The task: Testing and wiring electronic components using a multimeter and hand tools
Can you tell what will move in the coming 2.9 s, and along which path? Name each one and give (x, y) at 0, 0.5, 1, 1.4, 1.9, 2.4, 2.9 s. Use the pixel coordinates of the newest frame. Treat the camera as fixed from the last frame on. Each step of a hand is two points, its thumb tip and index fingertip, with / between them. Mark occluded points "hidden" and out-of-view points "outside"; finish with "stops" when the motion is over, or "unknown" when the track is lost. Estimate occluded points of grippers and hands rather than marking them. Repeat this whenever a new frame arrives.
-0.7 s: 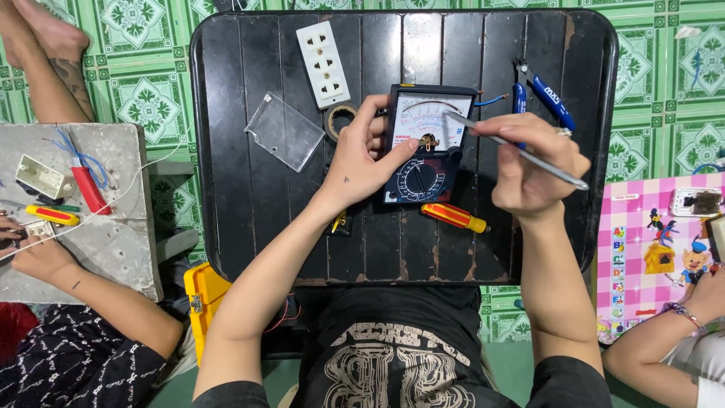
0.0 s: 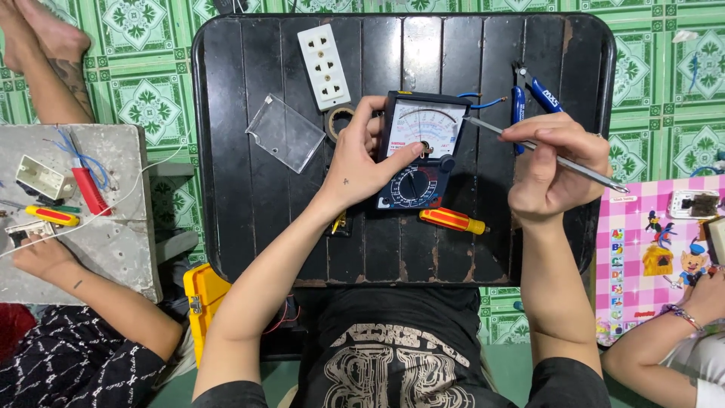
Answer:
long metal screwdriver shaft: (545, 154) (561, 164) (547, 166) (544, 165) (530, 168) (527, 167) (524, 166)
left hand: (415, 151)/(398, 109) (404, 143)/(395, 104) (405, 144)/(394, 106) (395, 146)/(395, 101) (405, 148)/(393, 105) (410, 153)/(394, 107) (409, 147)/(395, 104)
right hand: (546, 141)/(554, 134) (569, 160)/(575, 150) (554, 158)/(561, 148) (552, 157)/(560, 147) (532, 156)/(540, 150) (527, 155)/(534, 149) (527, 156)/(521, 149)

